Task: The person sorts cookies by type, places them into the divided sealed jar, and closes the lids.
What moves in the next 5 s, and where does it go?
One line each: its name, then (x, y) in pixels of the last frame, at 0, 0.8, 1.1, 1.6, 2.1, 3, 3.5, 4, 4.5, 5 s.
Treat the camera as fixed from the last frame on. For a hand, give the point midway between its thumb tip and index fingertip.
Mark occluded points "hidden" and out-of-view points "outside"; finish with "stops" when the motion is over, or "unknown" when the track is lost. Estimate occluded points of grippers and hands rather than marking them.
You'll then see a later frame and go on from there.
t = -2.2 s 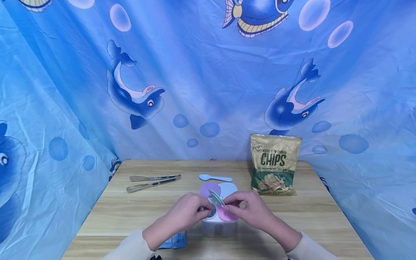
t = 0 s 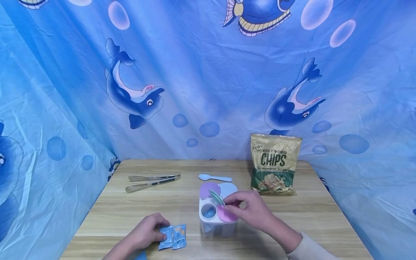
small blue cookie packet: (166, 238) (163, 237) (161, 228) (183, 201) (206, 206) (211, 212) stops
left hand: (163, 235) (161, 234) (158, 224) (175, 200) (198, 206) (208, 214) (207, 214) (203, 205) (180, 212) (176, 228)

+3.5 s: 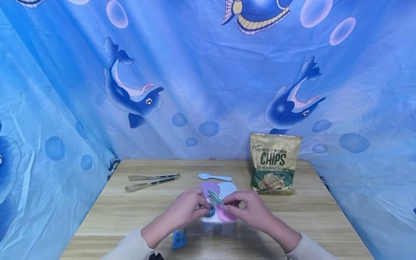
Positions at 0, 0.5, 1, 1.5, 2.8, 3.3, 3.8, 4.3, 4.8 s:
small blue cookie packet: (179, 238) (179, 238) (179, 238) (179, 237) (179, 231) (183, 209) (198, 204) (207, 204) (209, 211)
left hand: (206, 213) (202, 205) (179, 211) (176, 227) (173, 228) (175, 207) (189, 202) (200, 203) (206, 213)

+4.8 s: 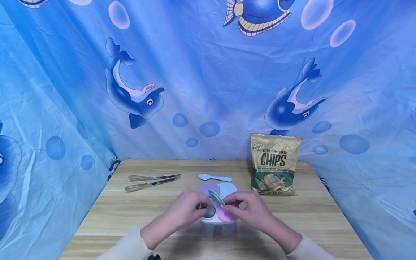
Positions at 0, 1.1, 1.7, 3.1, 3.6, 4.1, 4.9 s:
small blue cookie packet: (140, 256) (140, 256) (140, 256) (144, 255) (144, 255) (147, 245) (197, 201)
left hand: (207, 213) (186, 211) (143, 243) (138, 257) (139, 258) (144, 244) (190, 202)

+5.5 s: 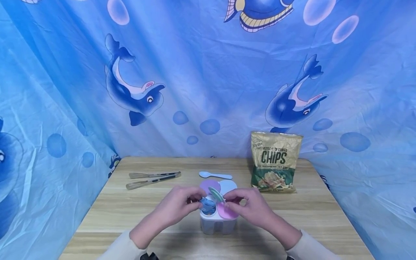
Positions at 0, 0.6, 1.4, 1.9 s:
left hand: (201, 204) (208, 210) (206, 204) (213, 190)

